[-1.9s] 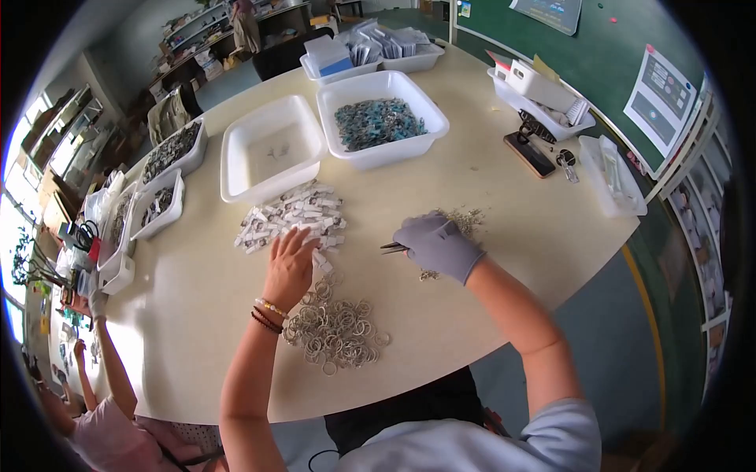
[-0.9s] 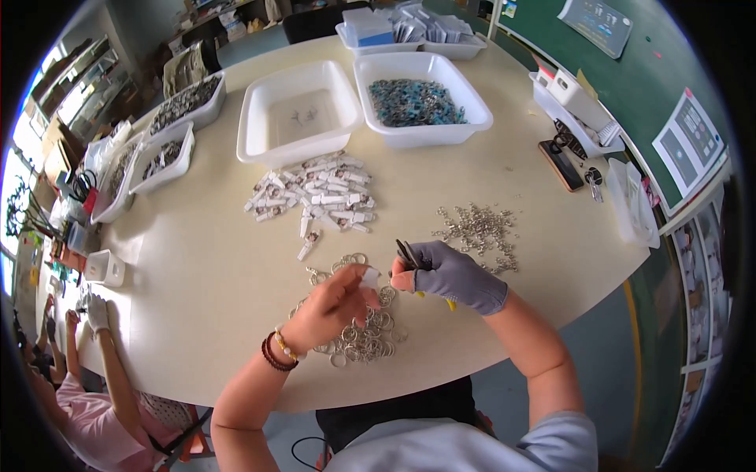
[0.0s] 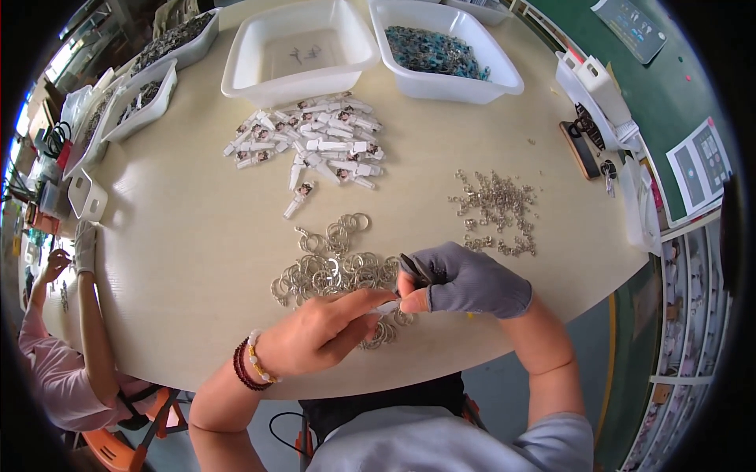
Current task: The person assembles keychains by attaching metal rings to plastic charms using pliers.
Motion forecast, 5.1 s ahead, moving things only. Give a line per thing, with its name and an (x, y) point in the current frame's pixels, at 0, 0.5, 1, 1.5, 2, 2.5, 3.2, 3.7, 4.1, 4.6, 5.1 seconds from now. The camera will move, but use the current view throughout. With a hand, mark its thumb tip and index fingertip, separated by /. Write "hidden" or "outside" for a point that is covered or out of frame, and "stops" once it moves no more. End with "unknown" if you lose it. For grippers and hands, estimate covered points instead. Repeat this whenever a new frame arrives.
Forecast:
yellow-handled needle-nose pliers: (418, 273) (413, 269) (426, 257) (399, 282) (379, 283) (429, 238) (447, 232) (445, 229) (405, 280) (405, 270) (427, 236)
white figure charm: (386, 307) (358, 293) (330, 278) (301, 262) (306, 225) hidden hidden hidden hidden hidden hidden
left hand: (363, 327)/(389, 297) (375, 314)/(388, 288) (325, 262)/(326, 242) (314, 249)/(319, 234) (304, 230)/(311, 223) (332, 257)/(334, 240) (369, 294)/(374, 278) (365, 292)/(372, 275) (361, 296)/(372, 272) (366, 292)/(370, 272) (337, 281)/(346, 257)
right hand: (403, 309)/(411, 305) (385, 304)/(397, 303) (413, 275)/(418, 266) (398, 288)/(387, 272) (392, 293)/(387, 265) (407, 266)/(405, 259) (411, 262)/(405, 259) (409, 255)/(408, 251) (393, 290)/(392, 266) (382, 277)/(390, 262) (415, 257)/(395, 247)

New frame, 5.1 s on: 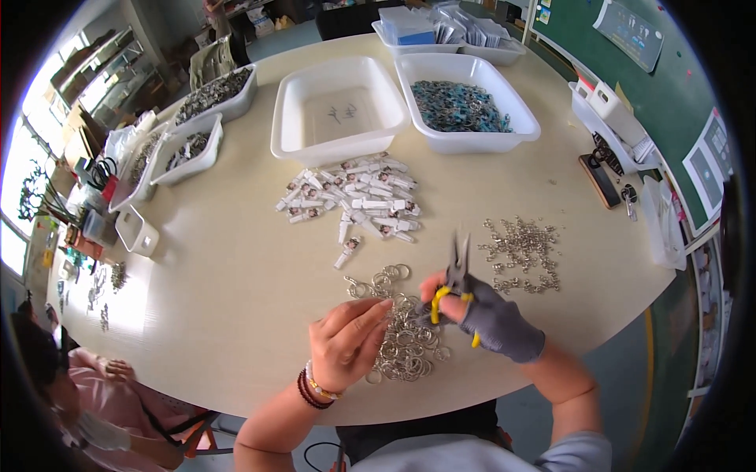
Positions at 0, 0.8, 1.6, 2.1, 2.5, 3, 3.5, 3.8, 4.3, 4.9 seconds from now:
yellow-handled needle-nose pliers: (456, 281) (406, 318) (430, 304) (437, 291) (429, 287) (454, 272) (471, 256) (473, 256) (474, 258) (479, 258)
white figure charm: hidden hidden hidden hidden hidden (423, 278) (444, 254) (444, 252) (444, 257) (451, 254)
left hand: (381, 321)/(389, 300) (367, 318)/(376, 302) (387, 318)/(385, 296) (395, 320)/(395, 290) (389, 317)/(387, 286) (376, 320)/(345, 271) (163, 360)/(147, 364) (158, 356)/(143, 355) (162, 353)/(147, 358) (159, 367)/(147, 381)
right hand: (446, 299)/(430, 291) (414, 334)/(421, 304) (424, 322)/(433, 308) (435, 308)/(441, 303) (429, 307)/(433, 302) (453, 293)/(453, 289) (468, 279)/(463, 274) (467, 279)/(461, 274) (469, 283)/(464, 274) (474, 279)/(467, 272)

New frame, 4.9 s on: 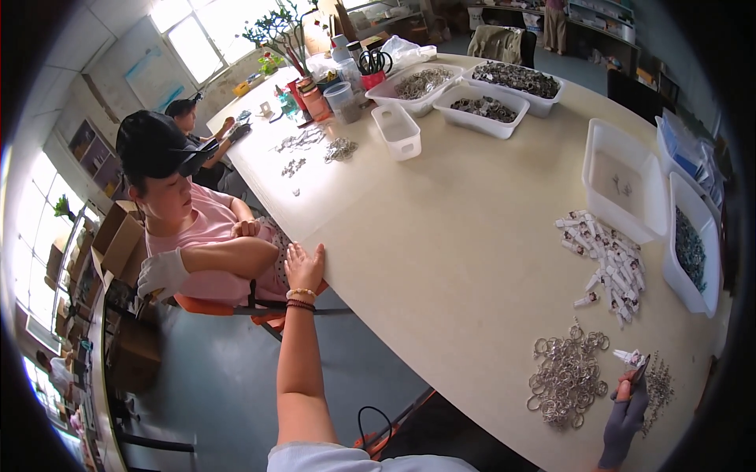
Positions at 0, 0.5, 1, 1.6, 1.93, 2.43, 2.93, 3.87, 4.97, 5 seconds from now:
yellow-handled needle-nose pliers: (639, 373) (639, 372) (635, 373) (614, 384) (602, 386) (601, 385) (596, 386) stops
white figure charm: (628, 356) (628, 356) (623, 359) (601, 369) (574, 371) hidden hidden hidden hidden hidden
left hand: (321, 245)/(293, 243) (320, 245)/(294, 241) (353, 246)/(332, 229) (605, 386)/(617, 365) (592, 377)/(606, 358) (590, 367)/(606, 355) (583, 364)/(605, 354) (581, 357)/(604, 349) (576, 360)/(598, 355) (576, 360)/(597, 355)
right hand: (626, 385)/(625, 377) (625, 384)/(623, 378) (623, 387)/(624, 378) (605, 392)/(614, 388) (596, 392)/(606, 390) (593, 392)/(604, 389) (590, 395)/(601, 392) (590, 397)/(606, 390) (586, 398)/(596, 393) (586, 398)/(596, 393)

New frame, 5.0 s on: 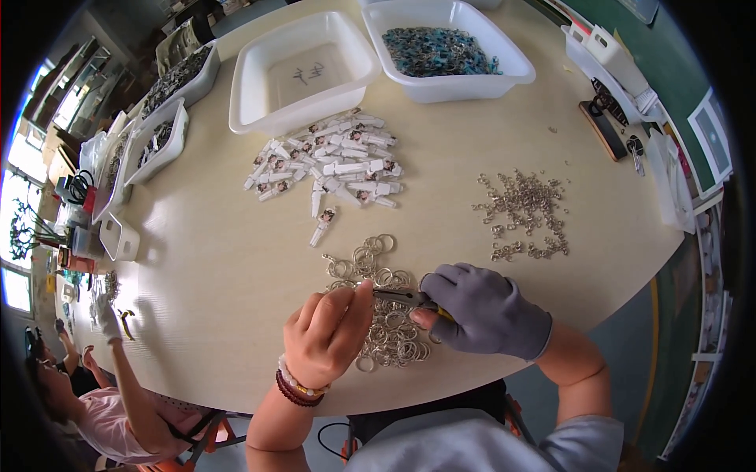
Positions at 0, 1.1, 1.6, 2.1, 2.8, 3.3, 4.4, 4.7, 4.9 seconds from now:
yellow-handled needle-nose pliers: (417, 300) (470, 192) (460, 195) (455, 242) (459, 284) (458, 296) (464, 240) stops
white figure charm: (323, 227) (323, 227) (321, 219) (330, 236) (416, 316) (416, 332) (376, 298) hidden hidden
metal key ring with chain: hidden hidden hidden hidden hidden hidden (433, 272) (431, 288) (428, 287)
left hand: (356, 301)/(366, 284) (261, 297)/(253, 274) (322, 222)/(308, 212) (328, 246)/(333, 234) (407, 326)/(419, 308) (410, 341)/(424, 323) (385, 299)/(385, 287) (397, 308)/(394, 298) (398, 308)/(393, 299)
right hand: (417, 318)/(431, 295) (482, 202)/(481, 191) (467, 207)/(472, 195) (436, 269)/(445, 260) (433, 317)/(442, 308) (435, 327)/(443, 319) (441, 266)/(445, 270) (439, 286)/(443, 287) (438, 284)/(442, 285)

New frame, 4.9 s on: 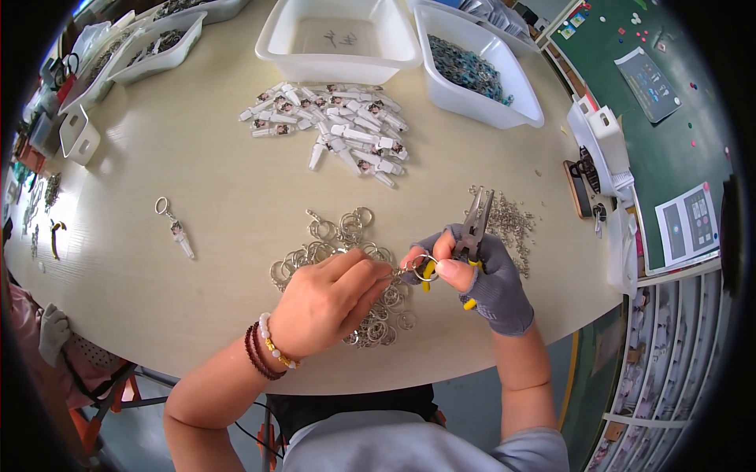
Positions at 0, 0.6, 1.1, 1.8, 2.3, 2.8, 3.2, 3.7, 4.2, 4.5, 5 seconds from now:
yellow-handled needle-nose pliers: (470, 236) (472, 241) (445, 250) (469, 222) (486, 232) (414, 269) (395, 277) (389, 279) (392, 280) (390, 281) (464, 227)
metal key ring with chain: (425, 268) (433, 268) hidden hidden hidden hidden hidden hidden hidden hidden (313, 233)
left hand: (382, 285)/(381, 274) (380, 284)/(383, 271) (359, 275)/(372, 248) (372, 265)/(376, 242) (373, 270)/(380, 243) (347, 266)/(360, 244) (348, 274)/(353, 257) (343, 273)/(353, 263) (339, 268)/(349, 257) (332, 263)/(349, 250) (279, 238)/(296, 212)
right hand: (439, 266)/(437, 270) (444, 265)/(441, 268) (471, 265)/(419, 221) (484, 253)/(439, 201) (465, 276)/(439, 217) (409, 285)/(415, 231) (394, 298)/(403, 252) (389, 302)/(407, 280) (392, 302)/(405, 276) (394, 302)/(408, 277) (458, 244)/(462, 232)

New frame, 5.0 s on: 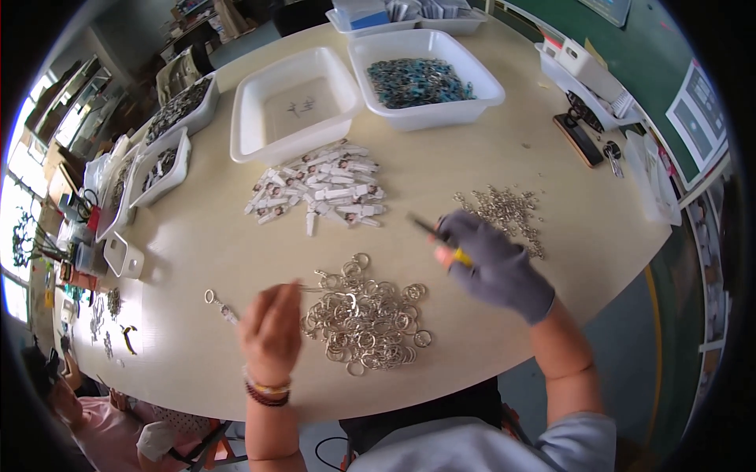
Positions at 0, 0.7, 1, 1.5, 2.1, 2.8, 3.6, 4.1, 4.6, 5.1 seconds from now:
yellow-handled needle-nose pliers: (442, 240) (438, 215) (426, 226) (409, 245) (406, 266) (409, 314) (427, 294) (423, 312) (410, 329) (414, 347)
white figure charm: hidden hidden (300, 207) (300, 226) (374, 297) (366, 305) (389, 316) (395, 334) (395, 341) (397, 364)
white figure charm: hidden hidden hidden (322, 229) (328, 251) stops
metal key ring with chain: (312, 289) (200, 293) stops
left hand: (290, 299)/(291, 279) (324, 225)/(310, 216) (306, 226)/(302, 212) (297, 243)/(295, 229) (377, 305)/(375, 289) (373, 310)/(380, 323) (396, 327)/(394, 339) (391, 342)/(387, 334) (402, 352)/(384, 353) (403, 371)/(392, 364)
right hand: (440, 257)/(442, 244) (450, 225)/(453, 214) (445, 227)/(443, 218) (426, 250)/(425, 241) (395, 298)/(395, 295) (397, 323)/(391, 309) (407, 313)/(411, 304) (408, 331)/(413, 318) (411, 339)/(411, 322) (408, 362)/(410, 345)

